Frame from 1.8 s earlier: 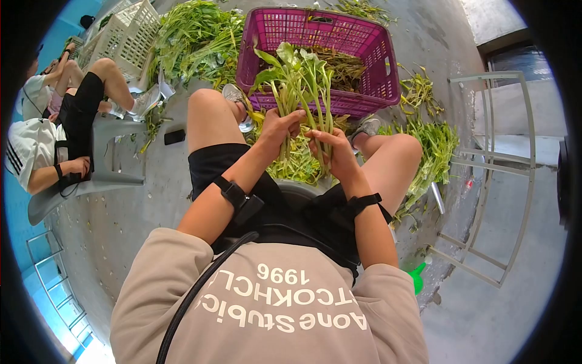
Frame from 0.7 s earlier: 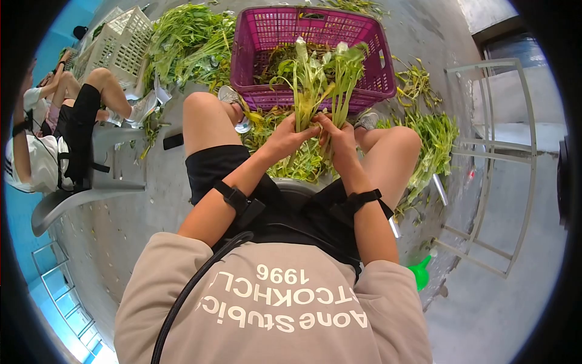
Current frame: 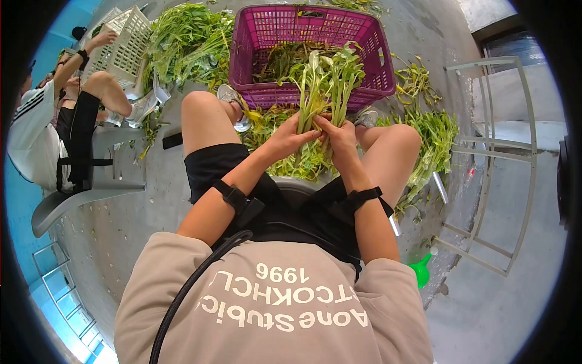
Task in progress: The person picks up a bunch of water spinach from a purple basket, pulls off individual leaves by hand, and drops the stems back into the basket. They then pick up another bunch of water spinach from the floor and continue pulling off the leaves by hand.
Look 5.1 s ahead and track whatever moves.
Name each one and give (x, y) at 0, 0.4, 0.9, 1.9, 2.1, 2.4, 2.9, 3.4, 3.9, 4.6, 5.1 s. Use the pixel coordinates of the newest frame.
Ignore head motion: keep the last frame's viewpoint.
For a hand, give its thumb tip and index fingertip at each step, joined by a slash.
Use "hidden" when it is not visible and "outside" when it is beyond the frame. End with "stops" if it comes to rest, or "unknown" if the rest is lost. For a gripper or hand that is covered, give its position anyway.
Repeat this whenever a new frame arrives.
bunch of water spinach: (322, 91) (297, 95) (285, 95) (329, 101) (325, 103) (320, 104) (296, 100) (321, 97) (290, 98) (301, 89) (306, 90)
left hand: (321, 131)/(327, 115) (305, 118)/(305, 113) (297, 111)/(296, 106) (315, 137)/(315, 120) (313, 131)/(313, 119) (311, 127)/(309, 121) (307, 117)/(304, 116) (311, 121)/(309, 120) (301, 113)/(296, 112) (309, 115)/(302, 111) (308, 112)/(306, 112)
right hand: (318, 116)/(318, 117) (331, 112)/(330, 113) (339, 107)/(335, 115) (337, 111)/(336, 116) (345, 109)/(344, 114) (356, 107)/(355, 111) (352, 107)/(351, 111) (327, 114)/(327, 118) (329, 109)/(328, 118) (315, 118)/(314, 121) (312, 123)/(310, 126)

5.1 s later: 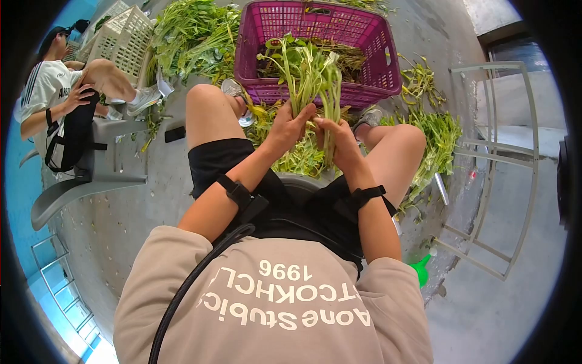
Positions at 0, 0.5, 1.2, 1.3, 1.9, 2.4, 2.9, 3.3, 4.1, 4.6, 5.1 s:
bunch of water spinach: (313, 86) (324, 86) (328, 90) (328, 88) (360, 93) (327, 78) (320, 79) (309, 86) (302, 87) (299, 87) (290, 85)
left hand: (314, 109)/(312, 108) (315, 112)/(319, 104) (319, 120)/(320, 113) (316, 117)/(318, 112) (298, 105)/(298, 107) (305, 108)/(308, 104) (307, 103)/(310, 103) (314, 108)/(316, 110) (314, 108)/(313, 104) (307, 101)/(311, 98) (300, 95)/(306, 94)
right hand: (319, 119)/(317, 122) (330, 110)/(328, 110) (324, 112)/(325, 116) (326, 110)/(327, 115) (350, 103)/(349, 108) (340, 106)/(331, 109) (335, 111)/(322, 113) (319, 120)/(308, 125) (309, 128)/(309, 127) (306, 139)/(306, 132) (304, 142)/(302, 143)

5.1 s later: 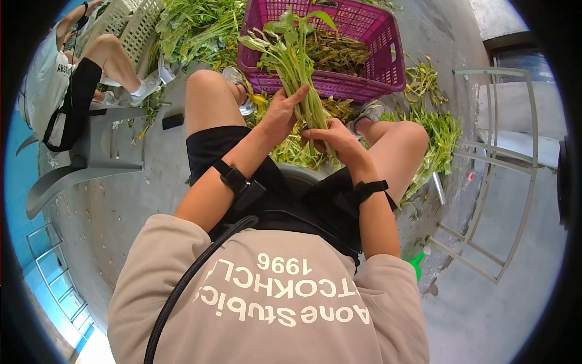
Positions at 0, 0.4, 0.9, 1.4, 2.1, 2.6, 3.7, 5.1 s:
bunch of water spinach: (295, 75) (281, 69) (259, 69) (256, 76) (256, 72) (259, 74) (297, 77) (306, 78)
left hand: (304, 85)/(310, 85) (292, 76)/(297, 75) (281, 76)/(277, 76) (279, 79)/(270, 79) (277, 78)/(272, 75) (276, 80)/(275, 80) (308, 95)/(311, 94) (315, 100)/(317, 98)
right hand: (306, 133)/(304, 133) (304, 139)/(306, 136) (313, 121)/(319, 110) (300, 125)/(304, 121) (366, 129)/(365, 125) (364, 268)/(369, 264) (306, 116)/(302, 118) (309, 122)/(314, 114)

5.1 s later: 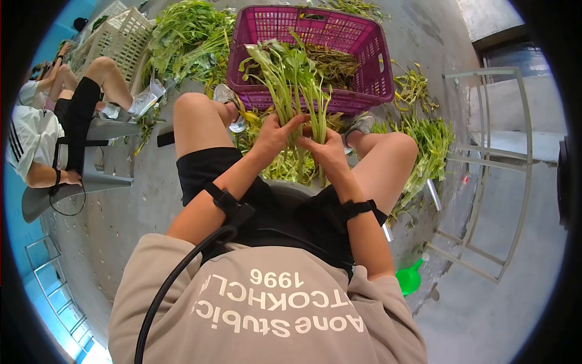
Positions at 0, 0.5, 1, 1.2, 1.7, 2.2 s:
bunch of water spinach: (293, 96) (291, 88) (303, 95) (298, 90) (301, 98) (303, 90)
left hand: (302, 117)/(305, 115) (289, 107)/(292, 110) (305, 124)/(303, 123) (295, 112)/(292, 119) (287, 104)/(296, 110) (303, 116)/(307, 113)
right hand: (298, 139)/(303, 131) (313, 127)/(313, 124) (305, 133)/(307, 128) (310, 131)/(311, 128) (318, 125)/(317, 128) (297, 135)/(303, 126)

